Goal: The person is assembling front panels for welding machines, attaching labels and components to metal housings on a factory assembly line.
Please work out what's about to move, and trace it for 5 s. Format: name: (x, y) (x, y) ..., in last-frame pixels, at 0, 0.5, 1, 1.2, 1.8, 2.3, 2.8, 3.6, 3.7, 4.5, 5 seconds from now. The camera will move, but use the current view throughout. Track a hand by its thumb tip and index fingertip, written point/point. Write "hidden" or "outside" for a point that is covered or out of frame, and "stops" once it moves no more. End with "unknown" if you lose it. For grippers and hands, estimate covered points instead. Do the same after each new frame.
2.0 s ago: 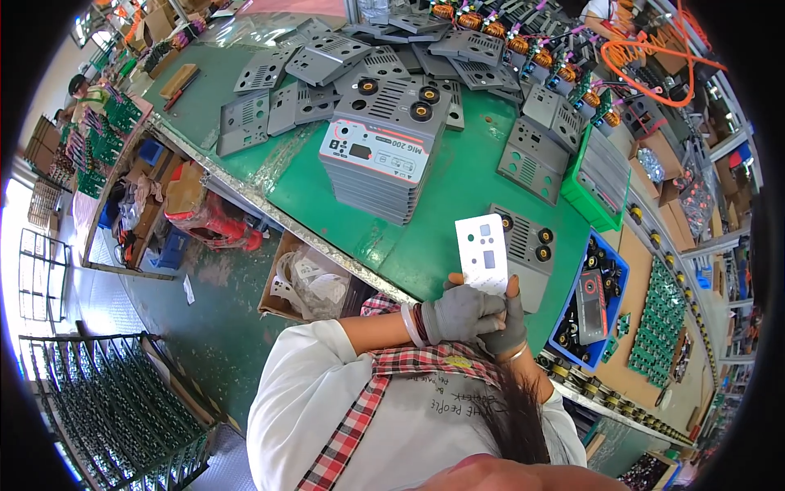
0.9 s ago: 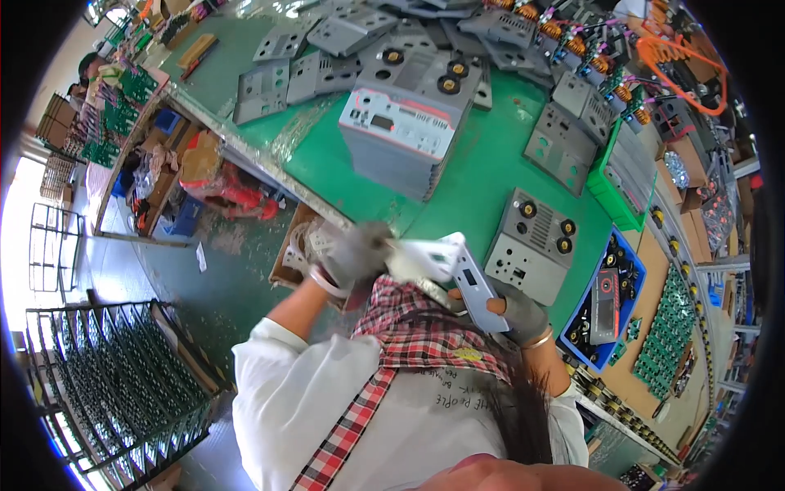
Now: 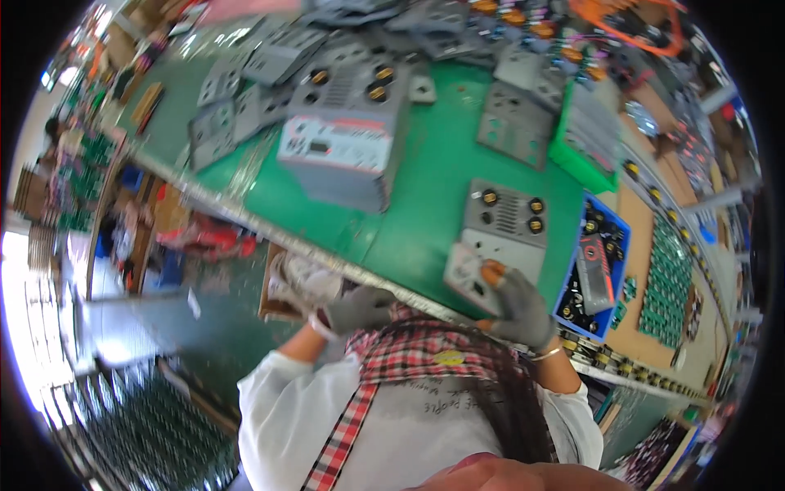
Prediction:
MIG 200 label sticker: (473, 279) (477, 297) (497, 297) (498, 271) (493, 262) (493, 262) (493, 262) (493, 263) (492, 262) (392, 176) (328, 141)
grey front panel with sockets: (504, 236) (504, 236) (504, 236) (504, 236) (504, 236) (504, 236) (504, 236) (504, 236) (504, 236) (394, 131) (337, 107)
left hand: (395, 316)/(391, 307) (437, 292)/(430, 298) (455, 301)/(437, 308) (454, 268)/(441, 267) (453, 255)/(440, 258) (453, 255)/(439, 259) (453, 254)/(440, 260) (449, 252)/(439, 259) (449, 252)/(434, 260) (327, 153)/(318, 134) (284, 124)/(282, 116)
right hand: (485, 320)/(499, 268) (485, 333)/(496, 278) (536, 300)/(526, 298) (532, 288)/(532, 291) (528, 274)/(533, 281) (529, 273)/(533, 282) (529, 273)/(533, 278) (527, 272)/(534, 278) (526, 273)/(537, 275) (447, 208)/(465, 165) (400, 172)/(416, 142)

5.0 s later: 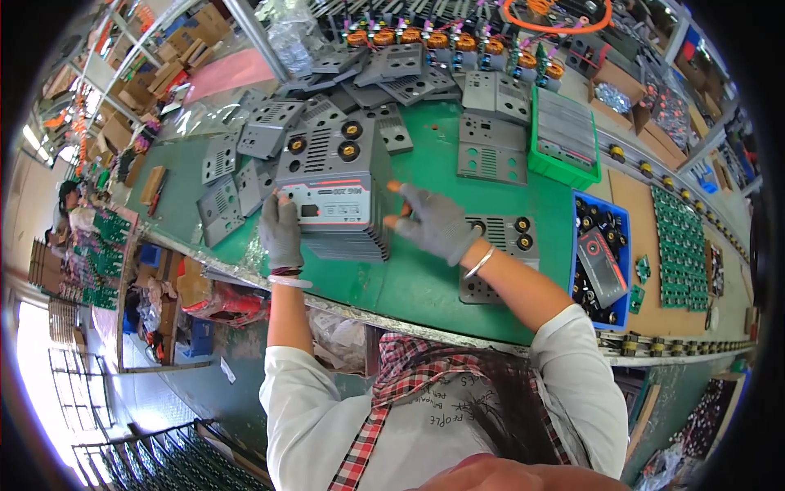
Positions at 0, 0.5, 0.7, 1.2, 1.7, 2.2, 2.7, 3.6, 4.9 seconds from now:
MIG 200 label sticker: hidden hidden (561, 136) (514, 179) (444, 261) (442, 268) (475, 292) (464, 308) (492, 287)
white label backing paper: hidden hidden hidden hidden (445, 261) (443, 269) (331, 344) hidden hidden
left hand: (284, 196)/(281, 189) (430, 304)/(433, 291) (443, 305)/(446, 295) (478, 289)/(471, 274) (489, 314)/(485, 316) (469, 316)/(469, 307) (306, 351)/(304, 349) (429, 314)/(430, 323) (461, 289)/(449, 290)
right hand: (391, 220)/(400, 190) (562, 155)/(563, 137) (581, 138)/(582, 130) (538, 178)/(536, 168) (484, 272)/(439, 282) (474, 287)/(441, 283) (497, 310)/(469, 289) (486, 336)/(473, 301) (530, 282)/(539, 285)

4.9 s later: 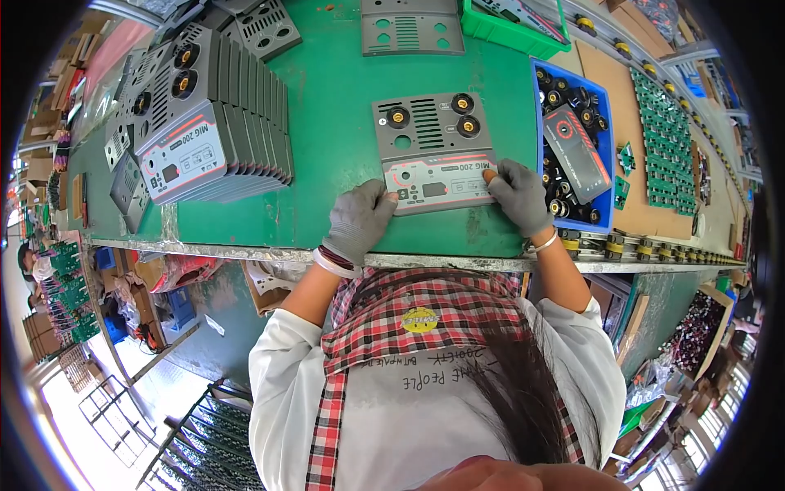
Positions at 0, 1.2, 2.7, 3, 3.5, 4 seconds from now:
MIG 200 label sticker: (440, 183) (436, 184) (440, 180) (254, 130) (205, 133) (196, 142)
grey front panel with sockets: (433, 147) (433, 147) (432, 147) (228, 92) (196, 99) (187, 103)
left hand: (396, 195)/(383, 196) (391, 195)/(381, 198) (385, 183)/(357, 148) (175, 153)/(148, 139) (141, 146)/(163, 130) (132, 133)/(161, 112)
right hand: (488, 175)/(500, 178) (487, 175)/(500, 179) (491, 181)/(498, 152) (301, 133)/(306, 64) (226, 117)/(266, 67) (200, 123)/(246, 77)

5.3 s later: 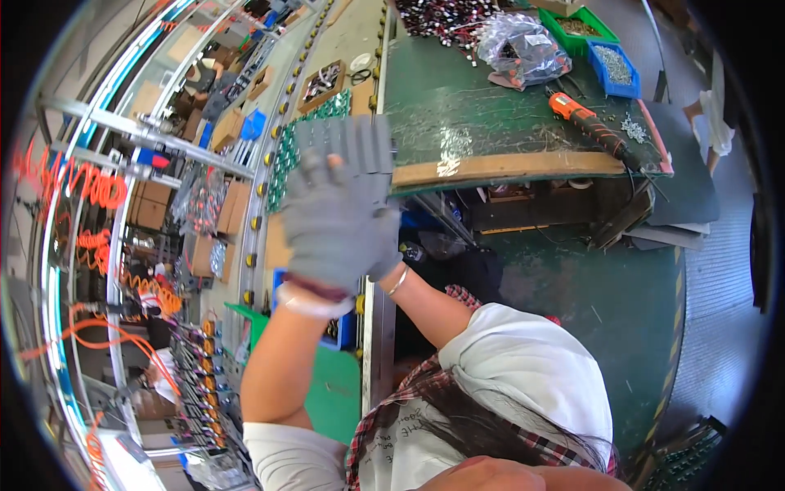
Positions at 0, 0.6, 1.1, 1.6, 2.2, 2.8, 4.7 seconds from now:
stack of labelled grey panels: (346, 166) (440, 114) (443, 127) stops
stack of labelled grey panels: (298, 486) (298, 486) (298, 486) (298, 486) (311, 468) (270, 336) (536, 129)
left hand: (378, 207)/(330, 156) (481, 137)/(478, 113) (503, 147)/(495, 129) (268, 456)/(268, 466) (306, 490)/(310, 471) (296, 423)/(277, 360) (468, 207)/(472, 185)
right hand: (383, 196)/(339, 194) (417, 148)/(392, 139) (487, 173)/(465, 172) (296, 368)/(296, 371) (307, 458)/(306, 444) (340, 313)/(316, 305) (547, 211)/(533, 209)

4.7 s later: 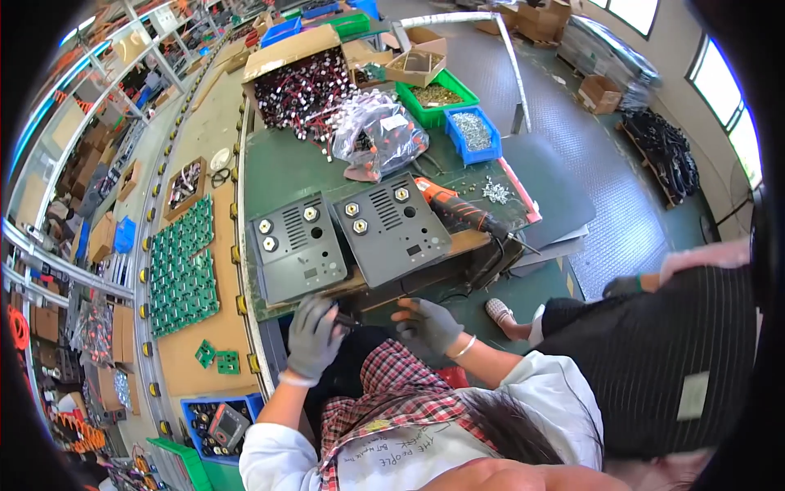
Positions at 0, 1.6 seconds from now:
left hand: (339, 328)/(336, 309) (266, 337)/(253, 333)
right hand: (415, 300)/(401, 301) (390, 359)/(384, 339)

